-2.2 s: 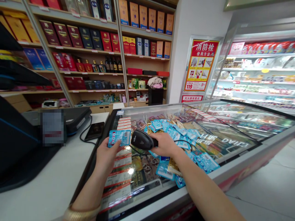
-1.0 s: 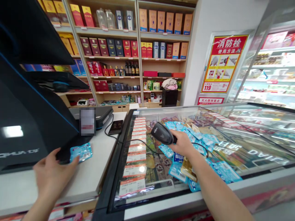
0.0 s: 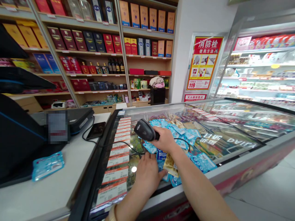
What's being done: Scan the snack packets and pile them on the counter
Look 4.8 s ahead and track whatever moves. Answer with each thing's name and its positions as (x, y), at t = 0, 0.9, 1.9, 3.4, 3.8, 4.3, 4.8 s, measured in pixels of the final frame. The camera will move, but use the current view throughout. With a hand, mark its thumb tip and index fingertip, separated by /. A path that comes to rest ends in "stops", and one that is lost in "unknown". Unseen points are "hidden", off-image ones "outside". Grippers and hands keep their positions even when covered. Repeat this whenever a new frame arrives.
black handheld barcode scanner: (145, 130) (146, 130) (142, 140) (148, 131) (148, 130) (154, 123) (160, 124)
light blue snack packet: (165, 176) (123, 146) (116, 136) (77, 147) (45, 165) (68, 156) (68, 156)
left hand: (163, 171)/(155, 160) (121, 153)/(119, 148) (125, 141)/(120, 138) (84, 150)/(72, 155) (42, 161)/(23, 172) (116, 144)/(113, 139) (157, 155)/(152, 154)
right hand: (149, 139)/(148, 133) (150, 139)/(149, 133) (150, 147)/(147, 143) (153, 140)/(151, 136) (152, 139)/(151, 133) (159, 132)/(157, 126) (165, 132)/(163, 127)

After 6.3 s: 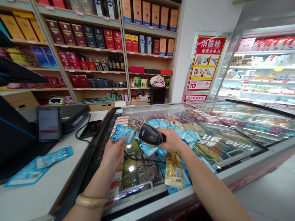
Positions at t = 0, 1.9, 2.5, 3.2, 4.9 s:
black handheld barcode scanner: (151, 135) (160, 125) (158, 126) (156, 129) (152, 133)
blue snack packet: (123, 134) (38, 153) (31, 158) stops
gold foil snack packet: (149, 138) (149, 138) (149, 137) (134, 134) (132, 129)
left hand: (128, 137)/(121, 133) (61, 147)/(52, 144) (148, 142)/(145, 142) (133, 138)/(129, 134) (131, 136)/(128, 133)
right hand: (157, 143)/(153, 138) (162, 134)/(161, 127) (162, 134)/(161, 129) (162, 137)/(159, 132) (159, 141)/(155, 136)

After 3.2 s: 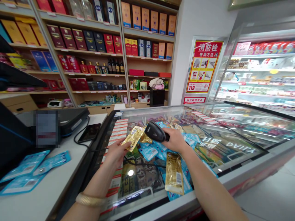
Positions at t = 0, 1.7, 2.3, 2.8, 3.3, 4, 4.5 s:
black handheld barcode scanner: (156, 132) (152, 137) (163, 127) (161, 127) (158, 129) (154, 135) (154, 134)
gold foil snack packet: (134, 138) (132, 133) (20, 166) (26, 171) stops
gold foil snack packet: (146, 139) (146, 139) (146, 139) (146, 139) (147, 138) (133, 129) (138, 131)
left hand: (132, 142)/(128, 138) (131, 140)/(127, 137) (31, 159)/(11, 168) (72, 149)/(63, 146) (148, 138)/(143, 138) (133, 138)/(128, 137) (137, 139)/(132, 138)
right hand: (162, 140)/(159, 136) (159, 145)/(154, 139) (167, 136)/(164, 128) (166, 136)/(163, 129) (162, 138)/(161, 132) (161, 143)/(159, 140) (160, 143)/(159, 140)

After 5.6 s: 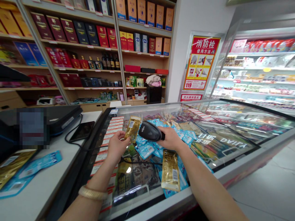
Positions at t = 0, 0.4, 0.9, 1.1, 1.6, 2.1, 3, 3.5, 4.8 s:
gold foil snack packet: (133, 129) (102, 124) (31, 156) outside stops
light blue snack packet: (145, 150) (145, 150) (145, 150) (145, 150) (145, 150) (145, 152) (128, 145) (119, 136) outside
left hand: (131, 138)/(127, 136) (101, 133)/(94, 132) unknown

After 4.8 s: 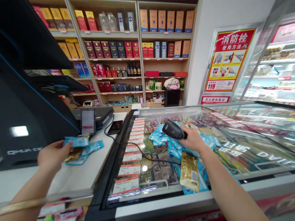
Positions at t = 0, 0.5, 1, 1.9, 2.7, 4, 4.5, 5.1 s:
black handheld barcode scanner: (173, 130) (182, 124) (179, 124) (170, 134) (170, 134) (179, 128) (179, 127) (177, 130)
light blue snack packet: hidden (156, 135) (156, 133) (149, 129) (150, 129) (76, 141) stops
left hand: (75, 139)/(65, 147) (106, 129)/(100, 126) (155, 136)/(152, 132) (148, 130)/(146, 128) (148, 130)/(147, 128) (82, 139)/(75, 136) (149, 127)/(147, 127) unknown
right hand: (178, 138)/(176, 135) (188, 133)/(185, 130) (184, 133)/(181, 129) (176, 142)/(174, 139) (176, 142)/(174, 138) (184, 136)/(181, 132) (183, 135)/(180, 130) (182, 137)/(179, 133)

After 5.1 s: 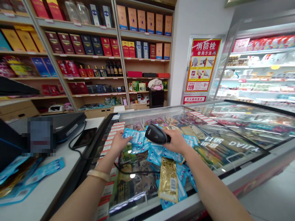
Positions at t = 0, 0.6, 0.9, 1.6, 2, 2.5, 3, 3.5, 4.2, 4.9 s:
black handheld barcode scanner: (157, 135) (151, 143) (151, 142) (151, 142) (155, 139) (155, 139) (155, 137) (155, 136) (155, 137) (153, 141)
light blue snack packet: (131, 138) (124, 140) (124, 140) (123, 141) (81, 138) (68, 151) (54, 166) stops
light blue snack packet: hidden hidden hidden (137, 140) (137, 140) (137, 140) (137, 140) (138, 141) (136, 136) (129, 141)
right hand: (162, 143)/(159, 138) (159, 150)/(155, 146) (158, 150)/(156, 146) (159, 150)/(156, 147) (161, 147)/(158, 144) (160, 146)/(157, 143) (160, 145)/(157, 141) (160, 145)/(159, 141) (161, 145)/(159, 142) (160, 149)/(157, 146)

